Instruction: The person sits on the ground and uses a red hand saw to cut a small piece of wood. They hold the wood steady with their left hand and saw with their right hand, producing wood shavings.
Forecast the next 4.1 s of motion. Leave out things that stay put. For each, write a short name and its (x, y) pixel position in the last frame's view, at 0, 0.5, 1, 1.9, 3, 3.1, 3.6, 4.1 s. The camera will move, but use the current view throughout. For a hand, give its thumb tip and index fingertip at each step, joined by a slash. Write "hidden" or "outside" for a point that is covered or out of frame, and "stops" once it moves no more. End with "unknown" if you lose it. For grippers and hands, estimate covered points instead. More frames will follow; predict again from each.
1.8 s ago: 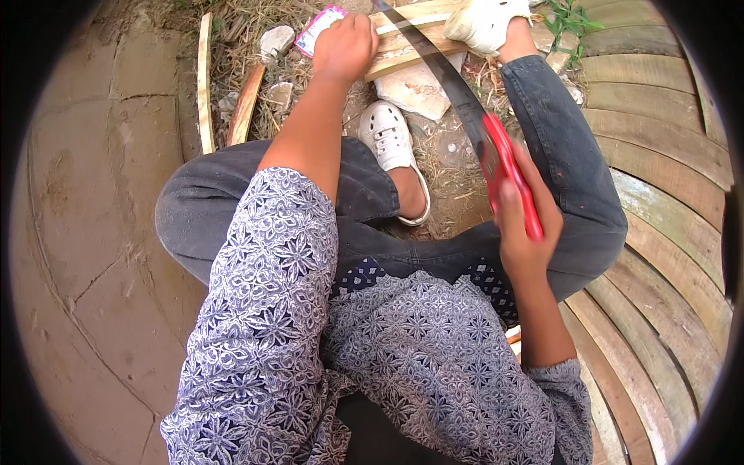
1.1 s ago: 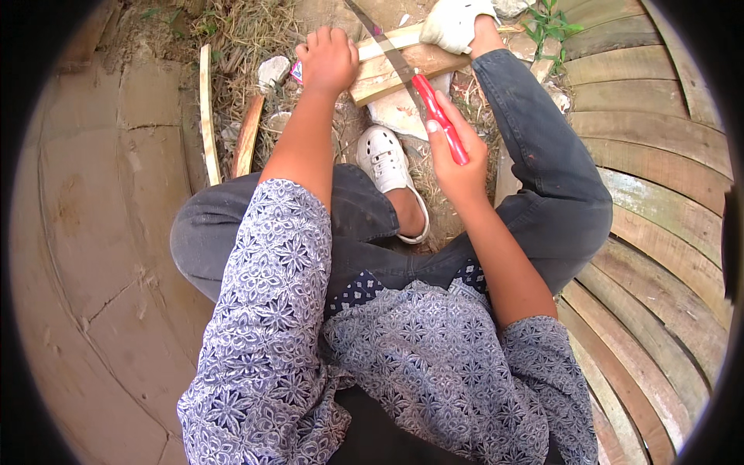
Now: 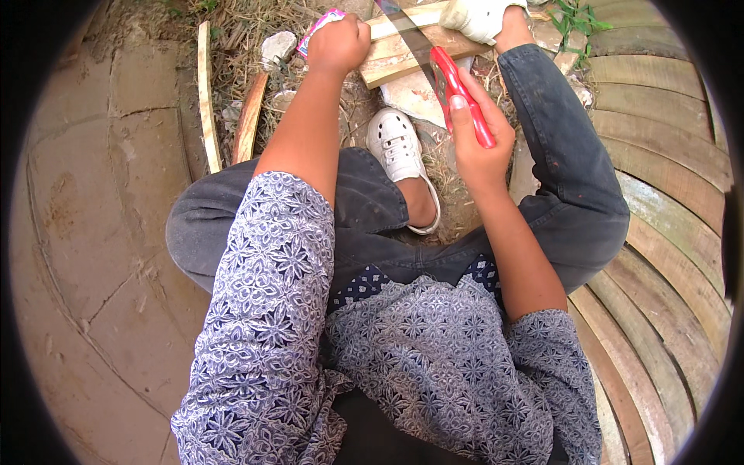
red-handled curved hand saw: (436, 60) (441, 69) (426, 47) (431, 66) (428, 67) (424, 66) (454, 125) (433, 74)
left hand: (361, 24)/(353, 26) (361, 23)/(355, 24) (359, 25)/(350, 32) (359, 26)/(351, 31) outside (362, 8)/(353, 14) (360, 22)/(352, 37) (379, 23)/(364, 23)
right hand: (452, 101)/(459, 74) (457, 122)/(466, 88) (445, 87)/(453, 56) (442, 119)/(458, 81) (438, 120)/(452, 85) (432, 118)/(448, 81) (466, 193)/(486, 154) (445, 129)/(457, 94)

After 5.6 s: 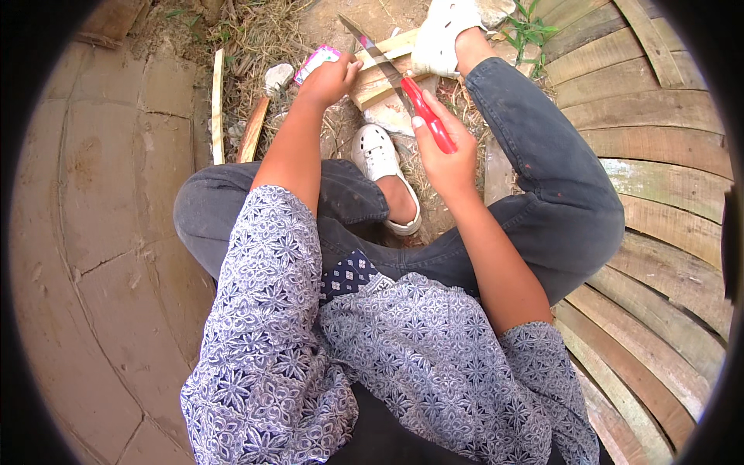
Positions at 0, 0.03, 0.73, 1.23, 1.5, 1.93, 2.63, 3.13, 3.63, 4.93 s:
red-handled curved hand saw: (402, 84) (403, 83) (399, 82) (406, 81) (395, 82) (522, 84) (670, 124) (637, 116) (609, 116) (618, 115)
long thin pale wood strip: (401, 44) (402, 44) (394, 42) (391, 41) (410, 40) (410, 40) (410, 40) (450, 44) (449, 41) (430, 50)
short pale wood offcut: hidden hidden hidden (345, 59) (337, 60) (329, 51) (355, 42) (397, 37) (398, 40) hidden
left hand: (360, 63)/(348, 64) (359, 62)/(346, 62) (342, 61)/(330, 72) (332, 67)/(325, 74) (321, 64)/(318, 71) (320, 49)/(335, 57) (348, 42)/(353, 50) (390, 55)/(387, 42) (447, 0)/outside (372, 60)/(374, 46)
right hand: (417, 123)/(425, 94) (417, 123)/(426, 94) (417, 125)/(424, 97) (431, 124)/(436, 96) (418, 124)/(424, 94) (573, 163)/(574, 124) (698, 193)/(697, 164) (665, 176)/(665, 158) (655, 169)/(648, 152) (660, 166)/(651, 149)

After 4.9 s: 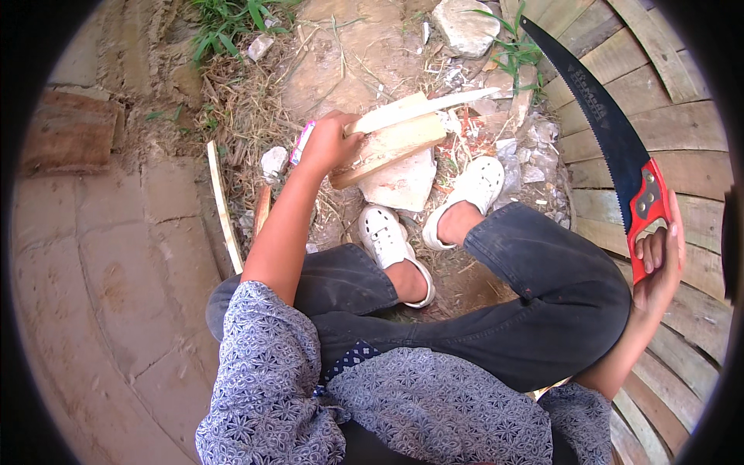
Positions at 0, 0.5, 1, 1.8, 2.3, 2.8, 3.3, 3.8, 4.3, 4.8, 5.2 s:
red-handled curved hand saw: (628, 160) (626, 159) (627, 158) (628, 160) (626, 160) (629, 162) (640, 174) (705, 245) (394, 165) (383, 170) (373, 180)
long thin pale wood strip: (418, 108) (417, 109) (416, 108) (420, 109) (426, 105) (391, 112) (387, 113) (384, 113) (367, 123) stops
left hand: (360, 136)/(360, 119) (360, 137)/(360, 121) (357, 142)/(356, 117) (362, 138)/(356, 117) (376, 131)/(372, 118) (340, 146)/(337, 132) (341, 150)/(335, 136) (337, 151)/(333, 139) (339, 154)/(333, 142) (339, 156)/(328, 143) (333, 152)/(319, 142)
right hand: (674, 221)/(666, 193) (673, 219)/(666, 191) (674, 220)/(666, 193) (674, 224)/(667, 195) (672, 224)/(664, 194) (673, 224)/(664, 194) (675, 226)/(669, 195) (697, 374)/(717, 310) (447, 230)/(448, 182) (411, 219)/(413, 188) (402, 227)/(402, 197)

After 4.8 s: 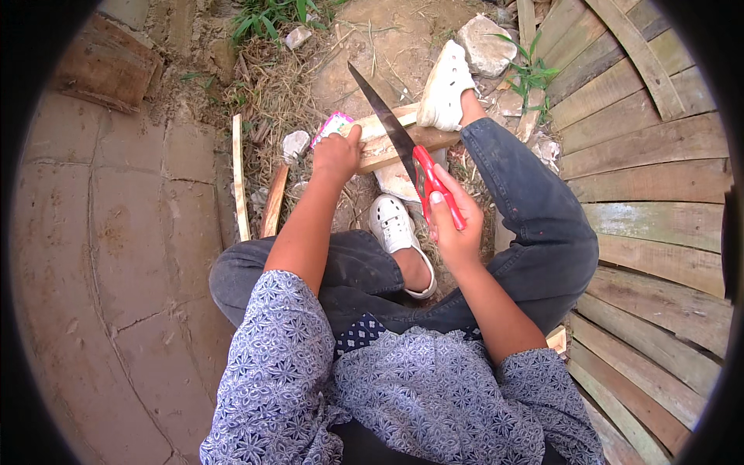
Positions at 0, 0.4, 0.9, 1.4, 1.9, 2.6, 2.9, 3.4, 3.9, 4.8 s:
red-handled curved hand saw: (412, 151) (401, 160) (399, 160) (411, 159) (404, 156) (398, 150) (398, 146) (402, 152) (434, 185) (401, 150)
right hand: (432, 197)/(435, 171) (422, 205)/(424, 179) (423, 204)/(423, 179) (434, 197)/(436, 172) (430, 191)/(431, 166) (421, 184)/(423, 158) (418, 178)/(420, 154) (424, 176)/(425, 155) (468, 217)/(466, 195) (430, 175)/(429, 158)

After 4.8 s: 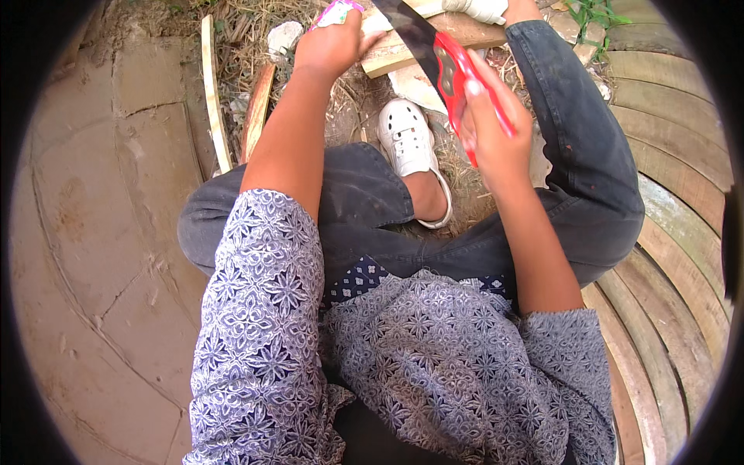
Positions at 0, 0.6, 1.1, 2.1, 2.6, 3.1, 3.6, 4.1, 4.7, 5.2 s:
red-handled curved hand saw: (432, 52) (439, 78) (418, 37) (440, 67) (430, 69) (448, 57) (428, 42) (463, 107) (479, 130) (437, 64)
left hand: (381, 37)/(351, 26) (381, 36)/(347, 25) (382, 31)/(351, 21) (375, 19)/(352, 7) (364, 11)/(338, 17) (347, 11)/(332, 21) (351, 11)/(334, 24) (344, 12)/(331, 26) (345, 8)/(335, 22) (355, 9)/(340, 19)
right hand: (474, 94)/(471, 69) (474, 140)/(482, 101) (445, 84)/(454, 48) (472, 138)/(483, 94) (455, 134)/(462, 88) (487, 119)/(491, 79) (465, 95)/(469, 60) (493, 161)/(503, 122) (501, 191)/(510, 152) (466, 113)/(475, 79)

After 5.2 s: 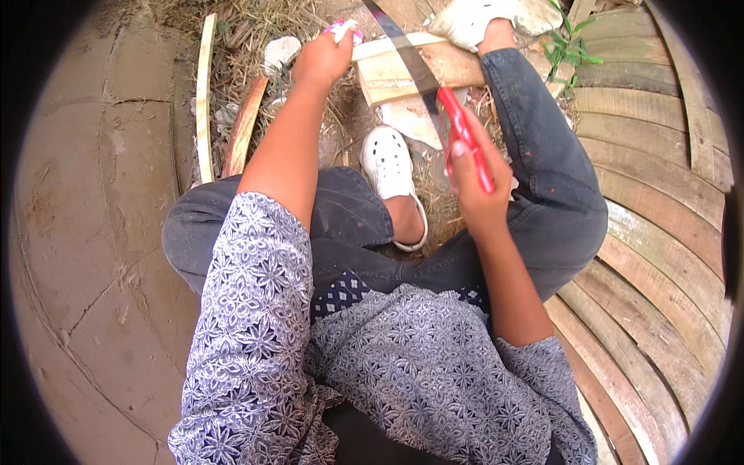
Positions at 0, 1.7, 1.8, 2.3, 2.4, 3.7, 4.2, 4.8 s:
red-handled curved hand saw: (437, 95) (452, 105) (447, 107) (495, 133) (487, 137) (468, 144) (458, 123) (459, 128)
left hand: (355, 32)/(335, 39) (364, 59)/(339, 48) (365, 60)/(341, 49) (355, 54)/(338, 46) (355, 54)/(337, 47) (368, 68)/(332, 58) stops
right hand: (459, 142)/(468, 111) (475, 159)/(482, 127) (466, 165)/(476, 131) (522, 185)/(523, 158) (521, 186)/(522, 159) (495, 203)/(500, 170) (480, 181)/(487, 148) (485, 187)/(490, 156)

